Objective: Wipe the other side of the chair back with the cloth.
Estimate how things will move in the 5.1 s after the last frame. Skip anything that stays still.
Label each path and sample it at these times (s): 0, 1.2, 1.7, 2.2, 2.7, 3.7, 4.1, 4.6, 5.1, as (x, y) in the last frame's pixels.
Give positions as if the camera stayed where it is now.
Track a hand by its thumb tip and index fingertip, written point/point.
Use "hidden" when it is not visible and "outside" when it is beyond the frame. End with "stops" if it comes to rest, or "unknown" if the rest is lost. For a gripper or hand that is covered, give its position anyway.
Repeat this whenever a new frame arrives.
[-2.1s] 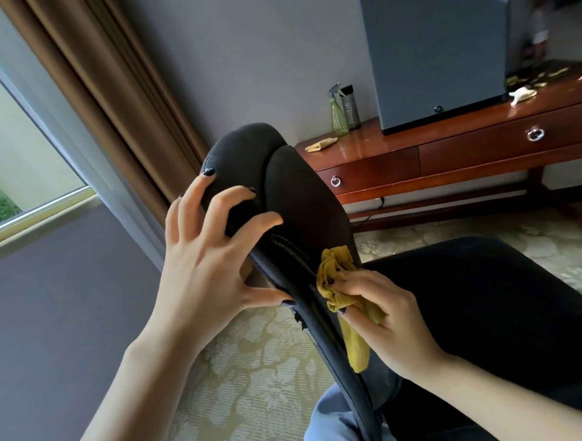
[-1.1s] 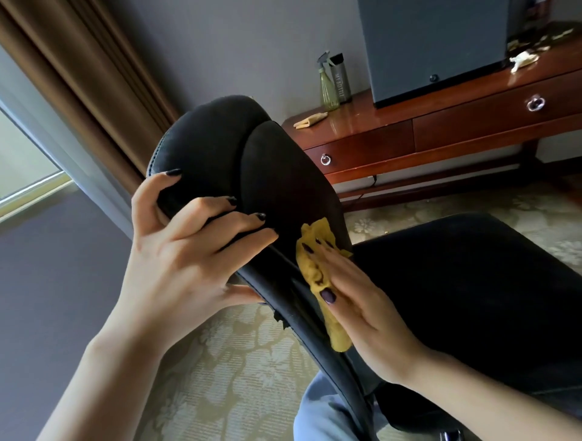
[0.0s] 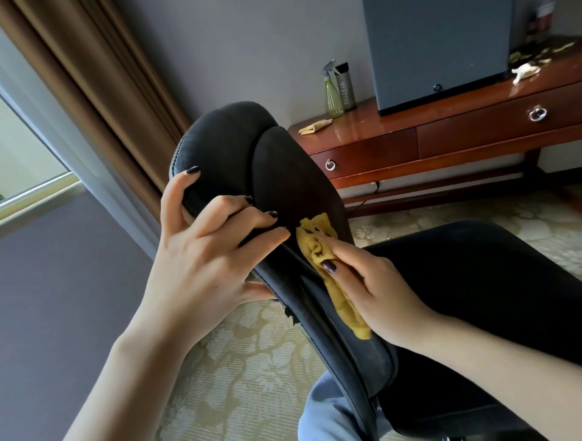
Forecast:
yellow cleaning cloth: (329, 271) (353, 263) (329, 272) (328, 230) (327, 221) (378, 318) (410, 351) (328, 287) (391, 336)
left hand: (280, 285)/(276, 229) (295, 292)/(285, 241) (290, 292)/(281, 237) unknown
right hand: (325, 260)/(304, 233) (341, 254)/(317, 243) (338, 272)/(306, 250) (329, 228)/(312, 222) (329, 225)/(314, 217) (373, 313)/(361, 300) (394, 324)/(382, 313) (329, 287)/(313, 267) (384, 316)/(380, 315)

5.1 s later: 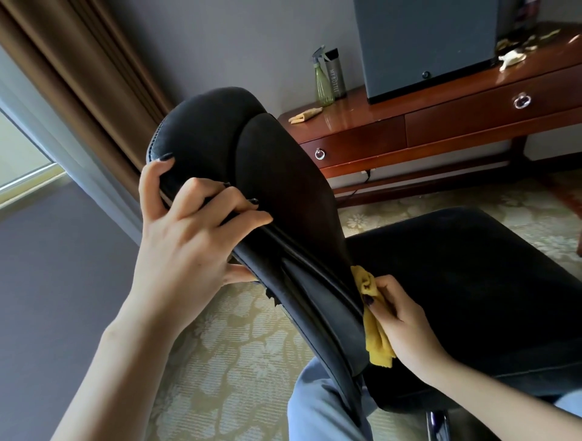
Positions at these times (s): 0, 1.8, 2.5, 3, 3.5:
yellow cleaning cloth: (373, 318) (358, 270) (353, 279) (324, 228) (351, 254)
left hand: (272, 260)/(258, 215) (261, 263)/(263, 217) (254, 280)/(252, 223) unknown
right hand: (367, 299)/(363, 298) (354, 262)/(345, 264) (342, 264)/(332, 253) (324, 227)/(316, 222) (349, 255)/(344, 256)

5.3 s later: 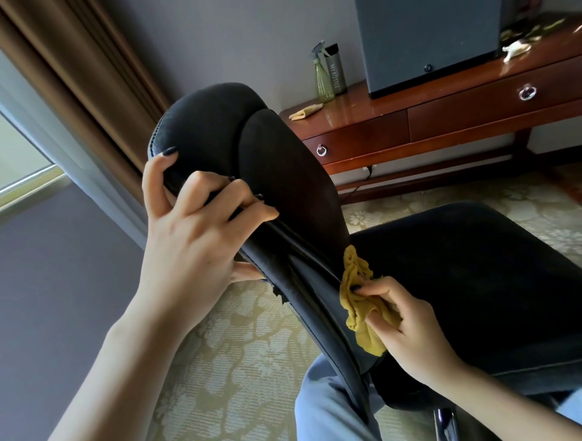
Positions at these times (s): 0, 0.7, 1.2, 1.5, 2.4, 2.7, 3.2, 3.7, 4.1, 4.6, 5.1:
yellow cleaning cloth: (361, 302) (337, 282) (278, 274) (305, 315) (224, 222) (258, 264) (314, 322) (375, 386) (307, 253) (325, 281) (363, 313)
left hand: (279, 264)/(262, 210) (279, 260)/(262, 193) (258, 245)/(275, 184) (264, 252)/(263, 181) (205, 243)/(207, 157) (230, 241)/(234, 182) (273, 292)/(275, 225) (273, 269)/(267, 203) (285, 260)/(271, 207) (265, 265)/(271, 214) (265, 280)/(270, 217)
right hand: (359, 312)/(351, 291) (334, 280)/(323, 265) (287, 277)/(272, 264) (311, 317)/(297, 298) (236, 232)/(218, 204) (269, 285)/(253, 271) (324, 341)/(313, 337) (372, 388)/(358, 370) (319, 267)/(302, 234) (332, 289)/(315, 270) (373, 319)/(354, 296)

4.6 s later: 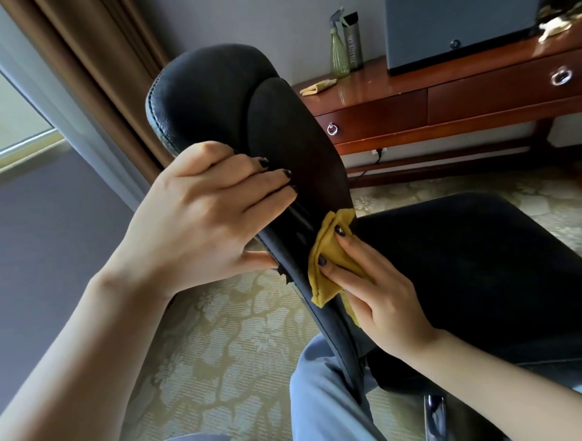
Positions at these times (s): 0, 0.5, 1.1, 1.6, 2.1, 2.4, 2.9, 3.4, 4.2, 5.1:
yellow cleaning cloth: (333, 262) (369, 298) (333, 231) (364, 275) (392, 321) (391, 301) (289, 197) (351, 259) (337, 289) (322, 330)
left hand: (271, 241)/(281, 186) (270, 256)/(280, 190) (278, 253)/(288, 183) unknown
right hand: (340, 271)/(324, 250) (379, 304)/(361, 280) (336, 227)/(314, 193) (363, 277)/(347, 255) (386, 312)/(377, 297) (383, 276)/(374, 271) (291, 200)/(266, 171) (348, 264)/(331, 248) (340, 291)/(326, 256) (334, 332)/(316, 327)

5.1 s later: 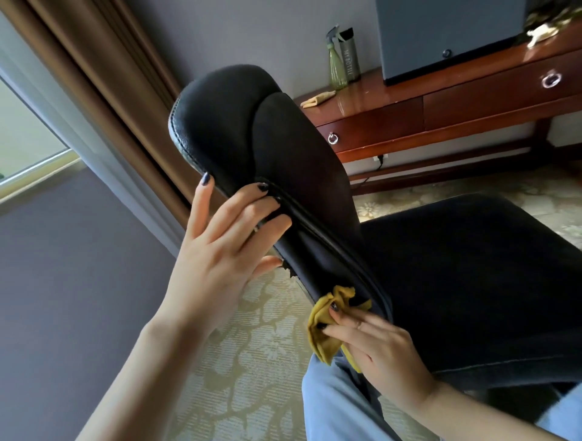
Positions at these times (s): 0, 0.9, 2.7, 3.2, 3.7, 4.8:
yellow cleaning cloth: (329, 326) (324, 255) (329, 250) (367, 295) (377, 309) (349, 282)
left hand: (280, 244)/(278, 208) (319, 272)/(295, 216) (317, 275)/(294, 215) (319, 268)/(295, 214) (316, 272)/(296, 215) (319, 271)/(298, 209)
right hand: (341, 328)/(323, 323) (337, 261)/(319, 243) (338, 258)/(327, 261) (357, 307)/(365, 317) (376, 329)/(374, 338) (345, 295)/(347, 298)

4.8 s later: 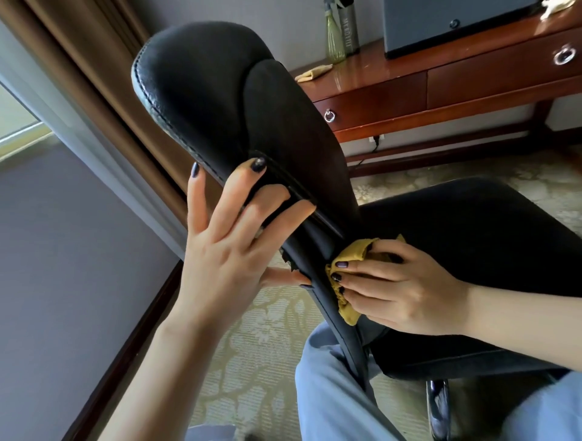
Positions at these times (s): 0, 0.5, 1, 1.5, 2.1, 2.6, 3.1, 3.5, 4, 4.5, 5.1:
yellow cleaning cloth: (351, 273) (363, 287) (388, 313) (358, 248) (383, 291) (402, 319) (420, 225) (368, 208) (345, 189) (355, 196) (383, 236)
left hand: (320, 262)/(298, 191) (320, 264)/(300, 192) (321, 265)/(300, 193) (320, 262)/(299, 193) (319, 266)/(299, 193) (304, 278)/(308, 185) (305, 236)/(327, 201) (310, 231)/(332, 204) (335, 218)/(332, 208) (333, 219)/(337, 207) (307, 233)/(332, 203)
right hand: (347, 287)/(348, 290) (364, 307)/(357, 309) (397, 334)/(405, 337) (364, 255)/(350, 253) (382, 305)/(375, 307) (411, 334)/(396, 339) (419, 208)/(407, 188) (372, 233)/(358, 202) (348, 203)/(336, 189) (354, 204)/(339, 191) (381, 248)/(361, 225)

